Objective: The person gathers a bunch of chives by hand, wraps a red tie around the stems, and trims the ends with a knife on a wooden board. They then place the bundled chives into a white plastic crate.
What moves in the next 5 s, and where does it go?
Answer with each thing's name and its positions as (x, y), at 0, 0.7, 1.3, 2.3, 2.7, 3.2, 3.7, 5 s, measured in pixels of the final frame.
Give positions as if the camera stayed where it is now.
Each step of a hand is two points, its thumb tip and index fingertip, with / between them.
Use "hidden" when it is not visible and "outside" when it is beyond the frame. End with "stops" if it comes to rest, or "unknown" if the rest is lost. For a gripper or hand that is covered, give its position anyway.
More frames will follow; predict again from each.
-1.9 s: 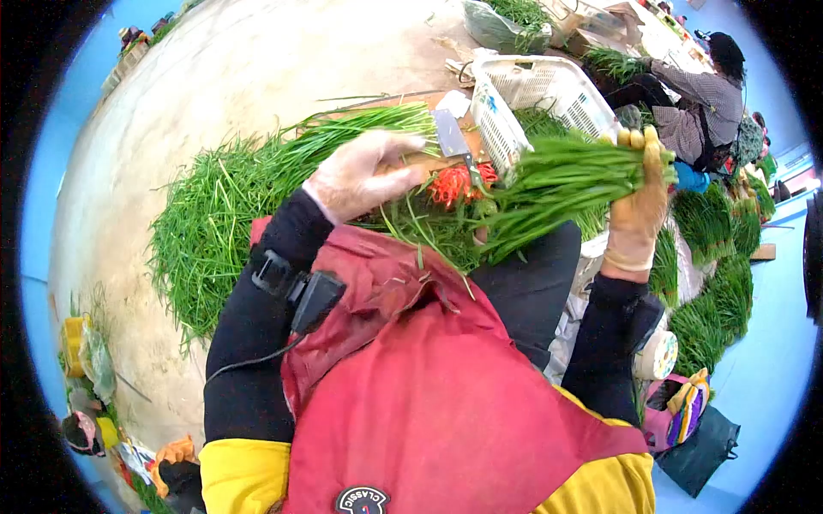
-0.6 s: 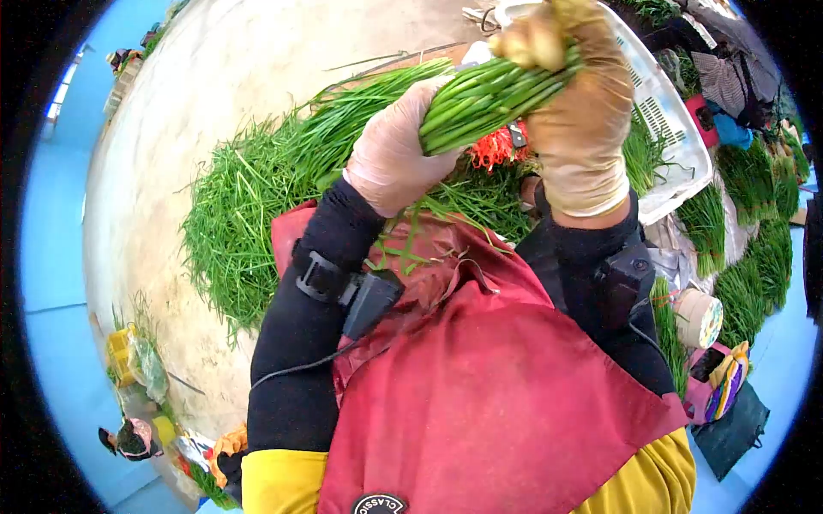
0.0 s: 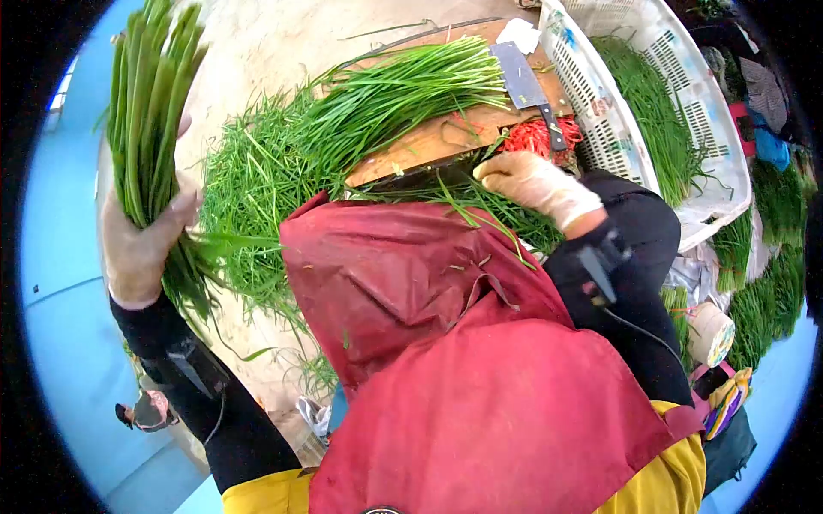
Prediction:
handful of green chives: (152, 161) (235, 199) (255, 173) (275, 182) (372, 174) (440, 185) (498, 177) (449, 111)
few loose chive stalks: (482, 218) (469, 210) (467, 213) (490, 217) (448, 245) (522, 169) hidden hidden
left hand: (186, 185)/(174, 121) (271, 215)/(256, 180) (283, 202)/(275, 200) (299, 242)/(324, 167) (406, 223)/(428, 156) (463, 228)/(484, 178) (512, 242)/(522, 177) (406, 163)/(406, 112)
right hand: (487, 179)/(483, 173) (473, 191)/(464, 176) (465, 190)/(471, 190) (549, 129)/(529, 111) (504, 138)/(481, 106) (541, 115)/(578, 33) (566, 112)/(565, 60) (609, 134)/(611, 72)

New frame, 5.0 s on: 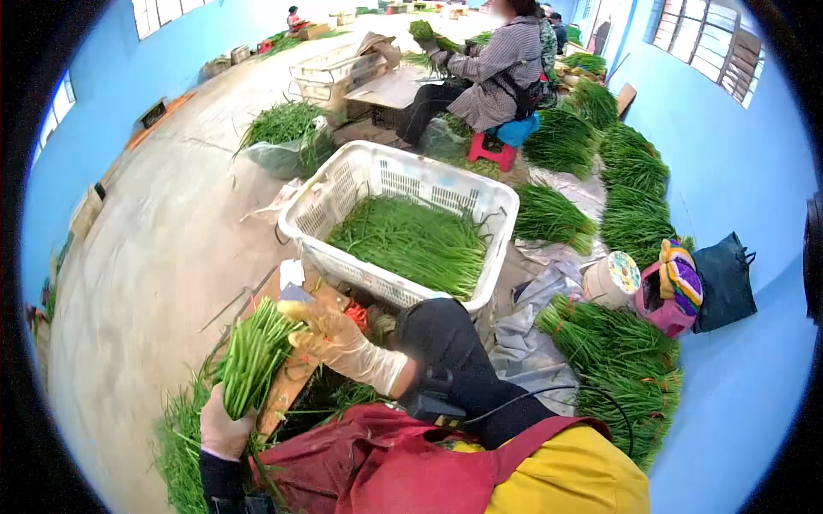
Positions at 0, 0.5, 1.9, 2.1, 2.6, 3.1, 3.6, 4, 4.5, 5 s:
handful of green chives: (251, 373) (295, 395) (305, 422) (304, 423) (300, 427) (295, 428) (291, 429) (295, 430) (290, 437) (277, 446)
left hand: (250, 406)/(235, 384) (314, 419)/(279, 376) (319, 432)/(327, 412) (324, 437)/(323, 415) (319, 437)/(320, 415) (311, 442)/(314, 417) (307, 441)/(305, 415) (312, 440)/(299, 413) (307, 449)/(299, 418) (289, 455)/(284, 427)
right hand: (294, 339)/(285, 306) (291, 390)/(281, 370) (309, 376)/(286, 368) (313, 391)/(299, 388) (313, 382)/(281, 377) (308, 353)/(297, 347) (377, 246)/(370, 227) (294, 376)/(296, 374) (299, 390)/(290, 385) (379, 297)/(370, 288)

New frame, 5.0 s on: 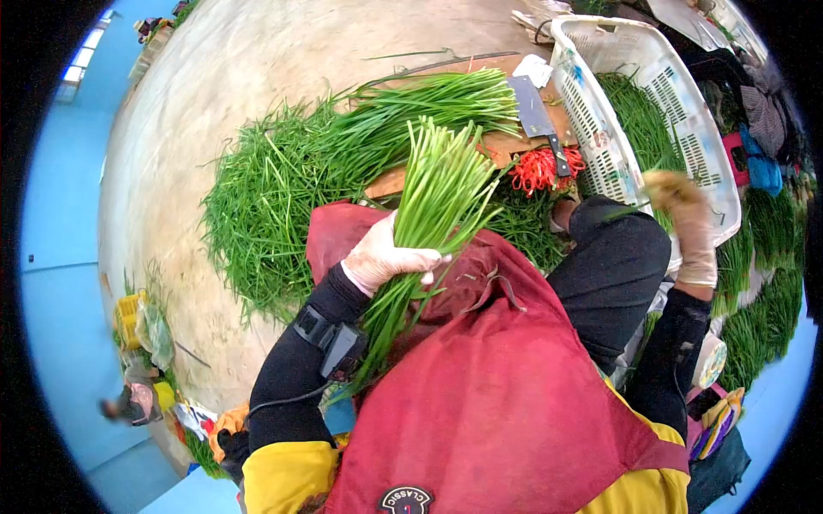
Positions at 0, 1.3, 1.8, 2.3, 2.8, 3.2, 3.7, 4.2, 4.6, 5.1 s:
handful of green chives: (424, 234) (405, 238) (408, 243) (386, 247) (334, 253) (329, 258) (371, 233) (420, 257) (412, 277) (409, 291)
left hand: (437, 258)/(449, 215) (420, 266)/(433, 217) (428, 266)/(431, 215) (401, 266)/(403, 224) (351, 278)/(353, 238) (345, 289)/(352, 246) (384, 261)/(392, 219) (425, 248)/(411, 225) (433, 185)/(433, 172) (405, 174)/(412, 145)
right hand: (656, 188)/(653, 170) (570, 208)/(556, 188) (452, 209)/(452, 212) (618, 147)/(614, 146) (564, 211)/(570, 208) (456, 206)/(448, 217) (442, 175)/(406, 163) (454, 196)/(419, 153) (442, 204)/(423, 161) (438, 221)/(412, 188)

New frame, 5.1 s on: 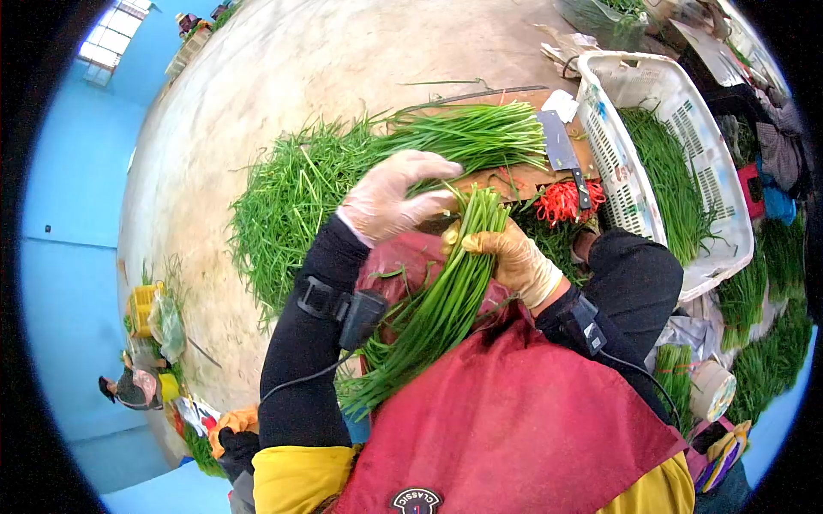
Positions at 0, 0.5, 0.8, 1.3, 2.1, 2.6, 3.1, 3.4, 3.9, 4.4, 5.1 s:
handful of green chives: (440, 302) (444, 314) (436, 326) (510, 261) (602, 225) (417, 164) (348, 137) (394, 153) (407, 157) (409, 156) (419, 160)
left hand: (445, 196)/(452, 171) (419, 157)/(408, 153) (518, 237)/(521, 180) (521, 305)/(510, 183) (472, 223)/(451, 138) (443, 173)/(434, 152) (359, 127)/(362, 116) (407, 145)/(410, 140) (418, 151)/(415, 146) (422, 151)/(417, 147) (424, 155)/(415, 153)
right hand: (472, 240)/(449, 210) (474, 258)/(454, 234) (464, 268)/(451, 221) (569, 200)/(566, 180) (662, 164)/(666, 146) (510, 96)/(503, 84) (458, 152)/(452, 149) (434, 156)/(429, 146) (436, 157)/(434, 150) (434, 152)/(432, 149) (570, 99)/(568, 97)

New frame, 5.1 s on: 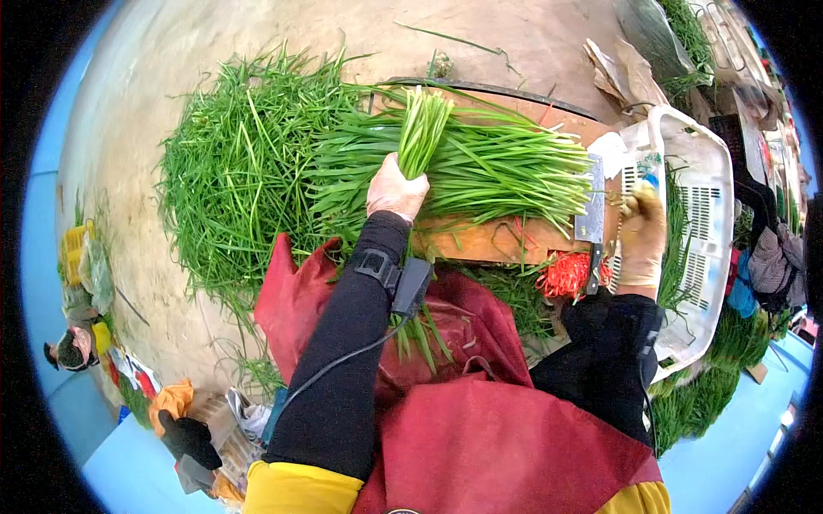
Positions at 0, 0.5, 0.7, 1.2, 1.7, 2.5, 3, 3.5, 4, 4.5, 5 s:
handful of green chives: (411, 173) (352, 185) (367, 182) (384, 181) (386, 180) (375, 177) (450, 130) (458, 148) (481, 153) (484, 147) (483, 144)
left hand: (422, 172)/(407, 158) (374, 149)/(374, 136) (389, 151)/(387, 139) (403, 155)/(396, 148) (406, 158)/(398, 149) (393, 151)/(386, 142) (485, 131)/(480, 113) (482, 144)/(477, 132) (491, 152)/(468, 135) stops
right hand: (645, 187)/(642, 179) (494, 158)/(487, 137) (452, 121)/(451, 112) (422, 139)/(427, 124) (431, 120)/(430, 114) (437, 121)/(434, 104) (469, 147)/(465, 136) (508, 165)/(499, 153) (544, 178)/(541, 162) (593, 185)/(596, 167) (665, 213)/(681, 201)

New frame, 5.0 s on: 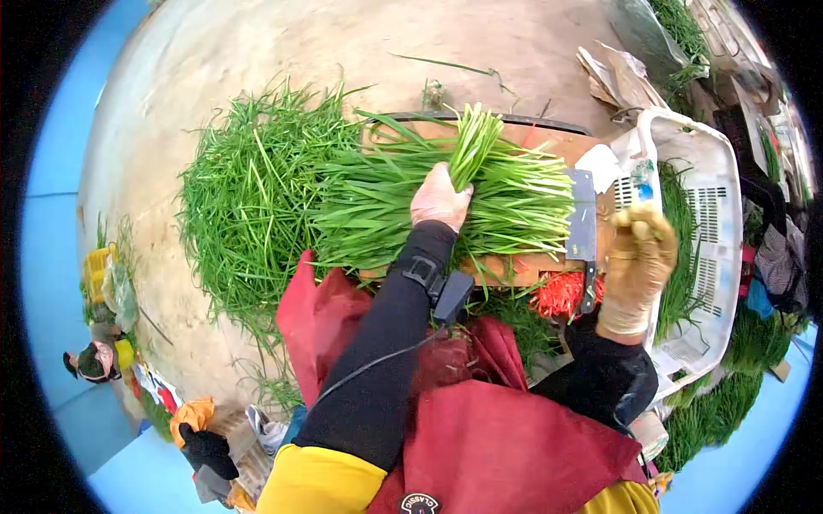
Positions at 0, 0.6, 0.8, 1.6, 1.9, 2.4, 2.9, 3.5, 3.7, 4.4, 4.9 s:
handful of green chives: (463, 173) (427, 188) (424, 175) (497, 201) (492, 196) (472, 200) (471, 199) (468, 199) (467, 198) (455, 183) (446, 168)
red tie: hidden hidden hidden (516, 264) (516, 264) (516, 264) (516, 264) (516, 265) (523, 260) (517, 201) (519, 190)
left hand: (470, 184)/(449, 168) (452, 174)/(446, 153) (447, 185)/(454, 151) (526, 205)/(518, 121) (528, 232)/(532, 146) (523, 222)/(526, 164) (522, 221)/(526, 165) (523, 223)/(526, 164) (523, 231)/(528, 160) (514, 211)/(525, 162) (518, 202)/(528, 149)
right hand: (637, 229)/(653, 214) (531, 274)/(522, 256) (523, 287)/(515, 269) (522, 298)/(522, 291) (520, 297)/(526, 284) (506, 312)/(510, 307) (491, 358)/(477, 339) (524, 266)/(527, 263) (524, 261)/(529, 259) (526, 199)/(529, 188) (522, 114)/(532, 114)

